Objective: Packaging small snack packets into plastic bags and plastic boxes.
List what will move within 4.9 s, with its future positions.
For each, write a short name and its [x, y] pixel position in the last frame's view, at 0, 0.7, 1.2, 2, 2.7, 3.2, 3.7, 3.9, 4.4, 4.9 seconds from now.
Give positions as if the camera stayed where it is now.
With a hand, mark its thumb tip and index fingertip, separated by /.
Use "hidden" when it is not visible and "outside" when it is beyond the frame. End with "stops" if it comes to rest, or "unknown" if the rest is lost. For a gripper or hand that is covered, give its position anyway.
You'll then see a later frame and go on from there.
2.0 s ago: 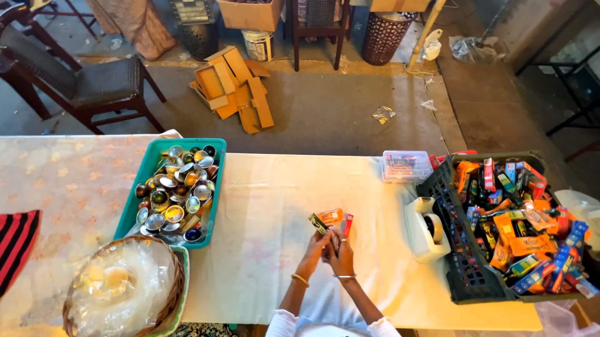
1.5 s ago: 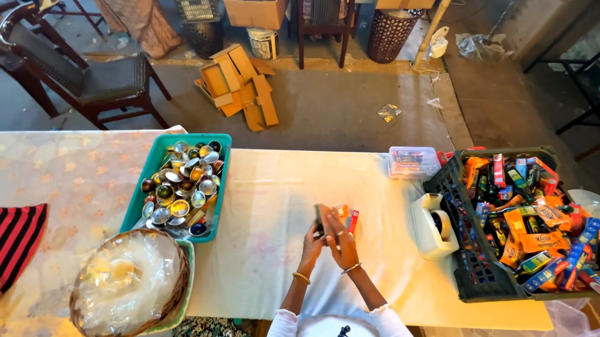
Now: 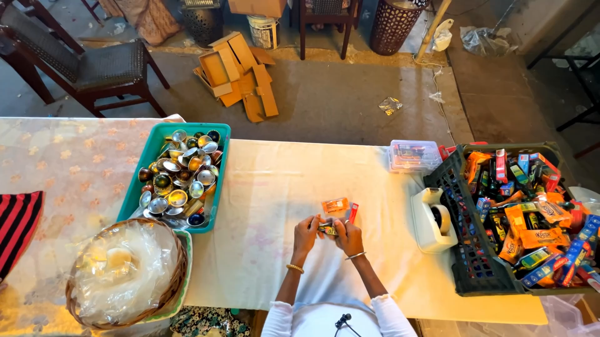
small dark green bottle: [326, 227] [330, 230] [307, 221] [313, 225] [325, 227] [326, 212] [333, 214] [332, 212] [340, 228] [341, 234]
brown wiping cloth: [336, 227] [338, 241] [317, 224] [325, 229] [335, 230] [337, 225] [335, 226] [334, 223] [349, 212] [350, 214]
left hand: [319, 215]/[324, 222] [333, 231]/[332, 225] [308, 213]/[308, 219] [304, 213]/[307, 219] [316, 218]/[321, 233] [327, 223]/[332, 225] [331, 226]/[330, 223] [330, 231]/[329, 225] [323, 224]/[331, 239] [333, 232]/[338, 239]
right hand: [338, 221]/[338, 223] [337, 220]/[330, 237] [320, 231]/[320, 215] [319, 234]/[325, 222] [331, 231]/[337, 224] [335, 224]/[340, 219] [324, 223]/[336, 205] [327, 214]/[331, 210] [346, 202]/[341, 196] [345, 209]/[345, 204]

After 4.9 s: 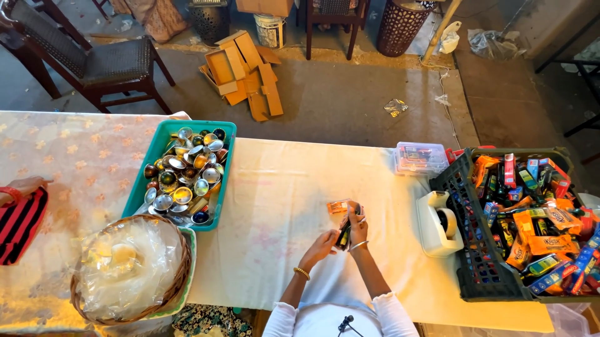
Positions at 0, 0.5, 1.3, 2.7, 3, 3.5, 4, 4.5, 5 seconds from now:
small dark green bottle: [345, 233] [348, 242] [344, 231] [349, 238] [341, 237] [354, 218] [329, 237] stops
brown wiping cloth: [355, 213] [354, 216] [354, 215] [353, 226] [352, 227] [347, 227] [342, 256] [346, 253] [340, 238]
left hand: [337, 231]/[342, 238] [345, 240]/[348, 251] [334, 228]/[329, 245] [338, 236]/[343, 244] [344, 246]/[337, 248] [344, 238]/[344, 249] [328, 230]/[332, 223] [328, 238]/[328, 229] [326, 233]/[321, 236]
right hand: [351, 208]/[350, 203] [360, 205]/[355, 219] [377, 212]/[354, 207] [371, 212]/[361, 221] [352, 214]/[349, 220] [354, 213]/[347, 218] [324, 246]/[326, 248] [325, 246]/[329, 246] [329, 250]/[336, 235]

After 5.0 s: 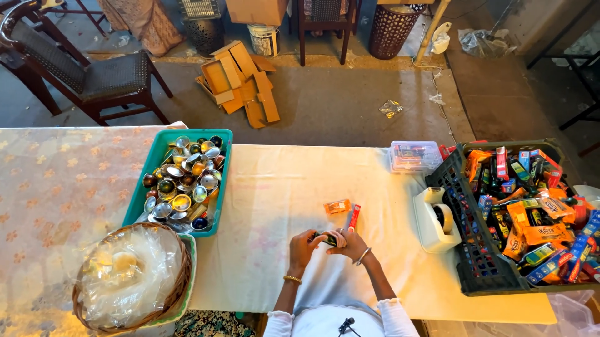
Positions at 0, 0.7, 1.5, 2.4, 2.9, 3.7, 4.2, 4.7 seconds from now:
small dark green bottle: [327, 239] [321, 241] [290, 224] [277, 220] stops
red and blue toothpaste box: [352, 218] [352, 218] [352, 218] [322, 240] [320, 228] [341, 238] [331, 236] [328, 226]
brown wiping cloth: [338, 240] [329, 243] [366, 222] [330, 253] [335, 240] [349, 227] [341, 224] [333, 227]
left hand: [324, 235]/[319, 238] [316, 231]/[317, 238] [283, 233]/[283, 236] [315, 230]/[320, 233] [322, 234]/[322, 229] [343, 252]/[344, 245] [336, 246]/[333, 233] [336, 244]/[333, 229]
right hand: [327, 252]/[334, 236] [321, 254]/[330, 242] [353, 216]/[363, 221] [320, 238]/[320, 231] [338, 224]/[333, 221] [345, 223]/[358, 212] [340, 222]/[340, 215] [330, 225]/[326, 219]

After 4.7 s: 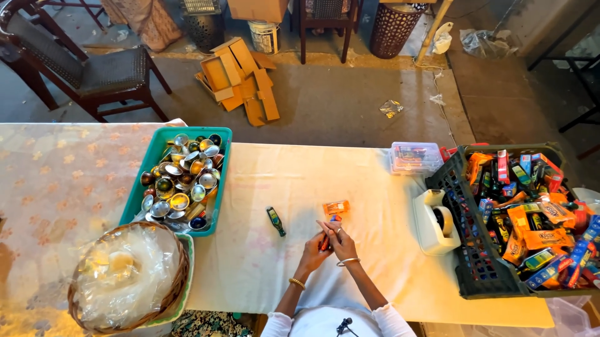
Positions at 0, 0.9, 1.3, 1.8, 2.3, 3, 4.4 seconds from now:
red and blue toothpaste box: [329, 234] [337, 247] [330, 243] [339, 241] [334, 238] [341, 243] [317, 221]
brown wiping cloth: [331, 231] [341, 232] [343, 238] [343, 235] [338, 233] [342, 235] [339, 241]
left hand: [334, 248]/[331, 233] [340, 260]/[340, 239] [330, 247]/[332, 239] [330, 243]/[337, 240] [333, 245]/[331, 240] [342, 257]/[337, 242] [315, 234]/[317, 231]
right hand: [329, 229]/[325, 223] [348, 222]/[338, 224] [343, 224]/[343, 223] [359, 221]/[346, 225] [353, 220]/[346, 216] [349, 224]/[341, 225] [341, 228]/[336, 231]

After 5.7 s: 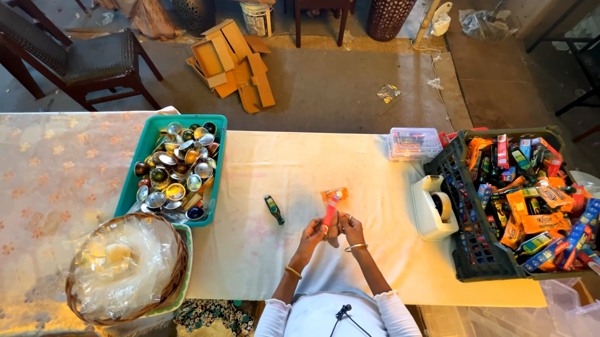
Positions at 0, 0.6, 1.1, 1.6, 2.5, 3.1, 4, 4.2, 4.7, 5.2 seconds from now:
red and blue toothpaste box: [330, 213] [305, 204] [296, 206] [304, 209] [327, 210] [325, 229] [322, 221] [326, 226] [330, 219] [338, 214]
brown wiping cloth: [334, 230] [331, 228] [346, 237] [339, 235] [324, 221] [333, 213] [337, 219] [338, 216] [338, 221] [333, 219]
left hand: [324, 226]/[327, 221] [303, 218]/[304, 214] [297, 219]/[297, 217] [303, 221]/[303, 220] [323, 228]/[319, 224] [332, 233]/[327, 227] [317, 222]/[316, 216] [318, 223]/[325, 227] [328, 228]/[327, 217] [334, 231]/[331, 224]
right hand: [341, 216]/[336, 218] [345, 217]/[351, 215] [364, 235]/[371, 227] [338, 232]/[354, 231] [321, 218]/[331, 204] [330, 203]/[330, 214] [336, 208]/[337, 209] [340, 202]/[336, 204] [344, 204]/[336, 209] [337, 206]/[333, 208]

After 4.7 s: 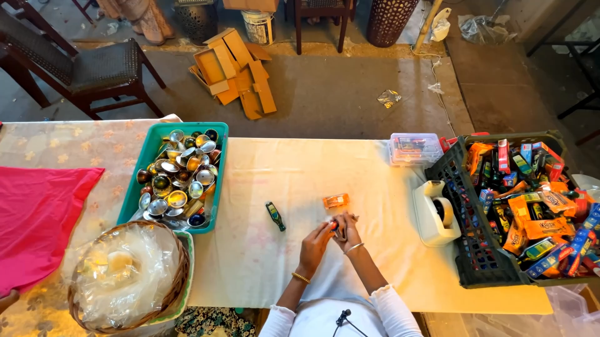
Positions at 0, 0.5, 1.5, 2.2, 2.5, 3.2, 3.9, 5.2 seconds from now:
red and blue toothpaste box: [334, 226] [342, 220] [320, 218] [320, 229] [309, 226] [332, 231] stops
brown wiping cloth: [341, 227] [336, 226] [327, 229] [326, 231] [324, 232] [331, 224] [349, 223] [339, 224]
left hand: [332, 234]/[331, 224] [337, 237]/[335, 230] [314, 222]/[307, 214] [321, 229]/[319, 220] [299, 220]/[298, 212] [334, 239]/[332, 240] [338, 241]/[331, 241] [332, 234]/[334, 238]
right hand: [347, 210]/[340, 215] [340, 213]/[337, 214] [318, 232]/[321, 228] [318, 235]/[324, 228] [313, 241]/[320, 235] [323, 219]/[325, 221] [348, 208]/[348, 212] [334, 216]/[334, 220]

